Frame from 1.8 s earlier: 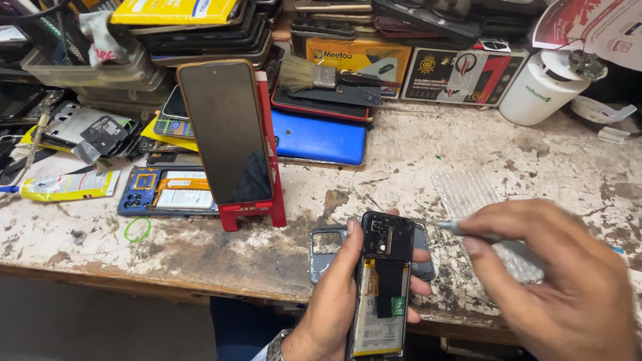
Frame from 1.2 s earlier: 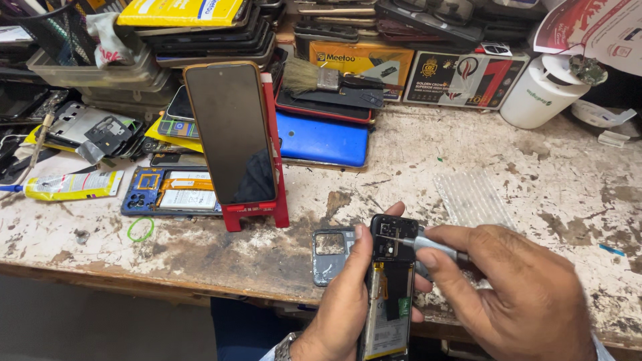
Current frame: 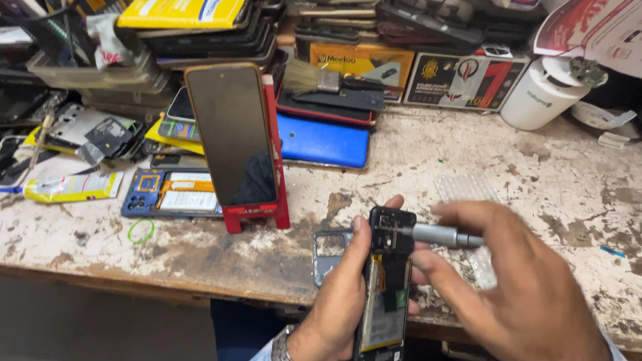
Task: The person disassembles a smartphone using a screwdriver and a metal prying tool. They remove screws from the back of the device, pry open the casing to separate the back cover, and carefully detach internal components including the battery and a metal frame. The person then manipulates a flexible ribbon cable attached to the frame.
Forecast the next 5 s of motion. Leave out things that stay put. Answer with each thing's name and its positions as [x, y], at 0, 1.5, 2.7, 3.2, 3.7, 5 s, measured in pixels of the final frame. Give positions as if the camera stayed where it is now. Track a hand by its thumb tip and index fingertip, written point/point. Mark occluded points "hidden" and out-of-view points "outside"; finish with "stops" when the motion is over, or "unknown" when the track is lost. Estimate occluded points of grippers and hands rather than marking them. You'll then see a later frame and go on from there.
silver precision screwdriver: [437, 235] [440, 235] [423, 244] [428, 254] [425, 259] [461, 244]
left hand: [355, 219]/[399, 203] [370, 208]/[411, 192] [366, 214]/[393, 188] [372, 215]/[392, 187] [379, 219]/[401, 187] [352, 223]/[406, 209]
right hand: [425, 259]/[445, 219] [406, 230]/[418, 202] [395, 234]/[410, 211] [398, 230]/[427, 224] [397, 234]/[421, 233] [458, 251]/[483, 233]

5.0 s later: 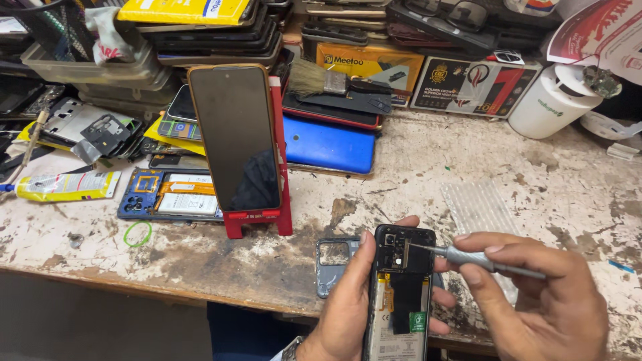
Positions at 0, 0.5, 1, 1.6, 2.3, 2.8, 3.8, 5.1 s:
black smartphone with exposed battery: [400, 299] [400, 299] [398, 299] [396, 300] [396, 288] [403, 274] [398, 293] [399, 296]
silver precision screwdriver: [475, 260] [462, 258] [451, 258] [443, 253] [468, 236] [472, 216] [452, 240] [455, 243]
left hand: [361, 232]/[416, 219] [368, 235]/[414, 219] [366, 234]/[414, 220] [365, 234]/[411, 221] [368, 228]/[410, 212] [375, 221]/[412, 213] [373, 229]/[412, 218] [373, 227]/[413, 218]
right hand: [471, 267]/[499, 249] [457, 268]/[467, 247] [453, 263]/[453, 240] [453, 274]/[451, 250] [460, 253]/[469, 223] [475, 225]/[478, 215] [460, 254]/[460, 229] [459, 266]/[453, 242]

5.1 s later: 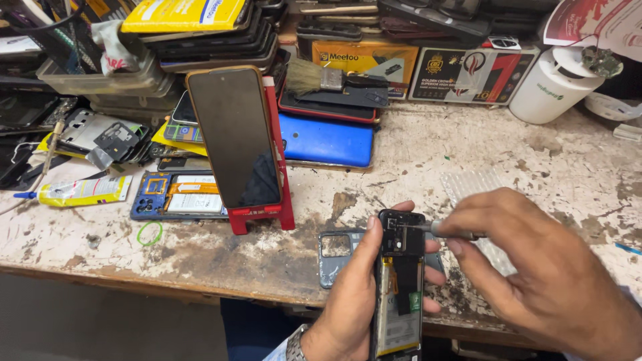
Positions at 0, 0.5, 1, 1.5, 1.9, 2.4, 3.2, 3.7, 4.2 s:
black smartphone with exposed battery: [399, 287] [400, 286] [396, 288] [397, 291] [394, 290] [400, 285] [393, 286] [392, 284] [388, 277]
silver precision screwdriver: [449, 231] [460, 220] [448, 226] [449, 234] [454, 234] [481, 230] [465, 235] [458, 232] [506, 227]
left hand: [370, 220]/[412, 209] [369, 220]/[414, 205] [363, 218]/[408, 205] [364, 222]/[411, 206] [363, 222]/[407, 207] [392, 229]/[414, 206] [375, 220]/[404, 201] [368, 216]/[403, 198] [337, 208]/[404, 205]
right hand: [454, 253]/[448, 229] [452, 235]/[458, 197] [449, 245]/[455, 211] [438, 258]/[438, 220] [454, 257]/[458, 215] [484, 235]/[475, 217] [455, 261]/[450, 218] [459, 250]/[452, 213] [520, 239]/[532, 233]

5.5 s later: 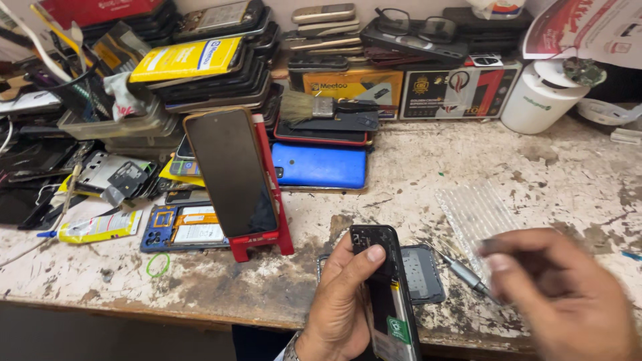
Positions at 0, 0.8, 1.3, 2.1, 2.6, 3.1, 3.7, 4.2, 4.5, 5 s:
black smartphone with exposed battery: [387, 296] [395, 299] [393, 301] [386, 301] [378, 299] [371, 308] [360, 300] [386, 272] [439, 290] [392, 247]
flat metal prying tool: [522, 261] hidden hidden [454, 231] [439, 235] [441, 242] [441, 249] [522, 245] [537, 244] [537, 244]
left hand: [379, 247]/[385, 236] [395, 257]/[387, 235] [399, 263]/[387, 244] [396, 258]/[390, 241] [397, 262]/[385, 241] [384, 262]/[374, 238] [361, 248]/[357, 236] [373, 237]/[366, 222] [444, 342]/[449, 341] [413, 264]/[393, 219]
right hand: [501, 266]/[498, 254] [431, 260]/[431, 262] [428, 260]/[431, 272] [445, 247]/[438, 238] [428, 253]/[433, 261] [423, 255]/[416, 250] [421, 257]/[432, 252] [499, 252]/[500, 242] [506, 295]/[465, 290] [431, 308]/[435, 275]

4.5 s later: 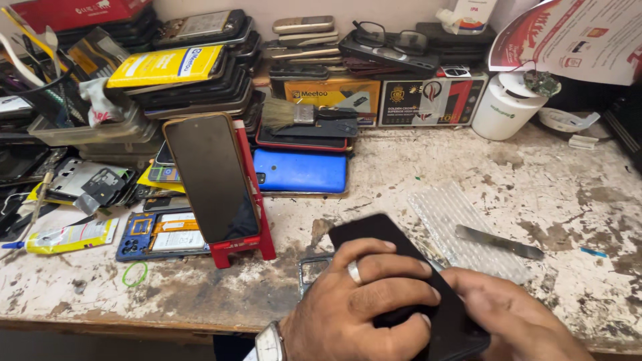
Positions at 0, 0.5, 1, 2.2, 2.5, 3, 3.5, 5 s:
black smartphone with exposed battery: [409, 289] [366, 250] [350, 249] [338, 244] [333, 243] [337, 243] [341, 251] [364, 253]
flat metal prying tool: [499, 242] [499, 242] [487, 248] [442, 296] [438, 298] [431, 301] hidden [413, 246]
left hand: [411, 337]/[415, 333] [384, 264]/[367, 223] [370, 253]/[342, 211] [369, 252]/[333, 226] [369, 253]/[320, 219] [358, 247]/[331, 224] [364, 255]/[336, 224] [383, 271]/[349, 225]
right hand: [472, 293]/[435, 290] [403, 308]/[407, 276] [478, 253]/[476, 241] [422, 289]/[419, 274] [402, 277]/[407, 267] [412, 283]/[414, 270] [392, 260]/[390, 250] [422, 245]/[416, 230]

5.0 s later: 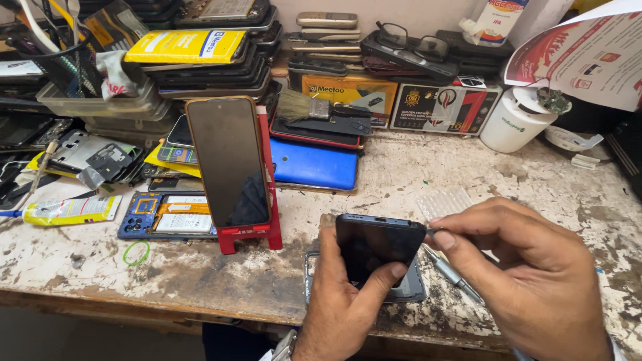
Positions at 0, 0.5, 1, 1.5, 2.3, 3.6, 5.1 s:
black smartphone with exposed battery: [377, 248] [397, 251] [409, 259] [405, 258] [406, 259] [430, 243] [357, 232]
flat metal prying tool: [441, 241] [500, 251] [524, 263] [512, 274] [503, 273] hidden [456, 269]
left hand: [397, 266]/[363, 219] [398, 270]/[369, 241] [403, 278]/[376, 249] [401, 277]/[377, 244] [396, 276]/[376, 247] [386, 242]/[340, 177] [369, 237]/[342, 203]
right hand: [442, 242]/[437, 227] [482, 255]/[470, 242] [483, 267]/[465, 252] [471, 275]/[460, 251] [477, 281]/[469, 259] [451, 277]/[464, 254] [428, 258]/[422, 242]

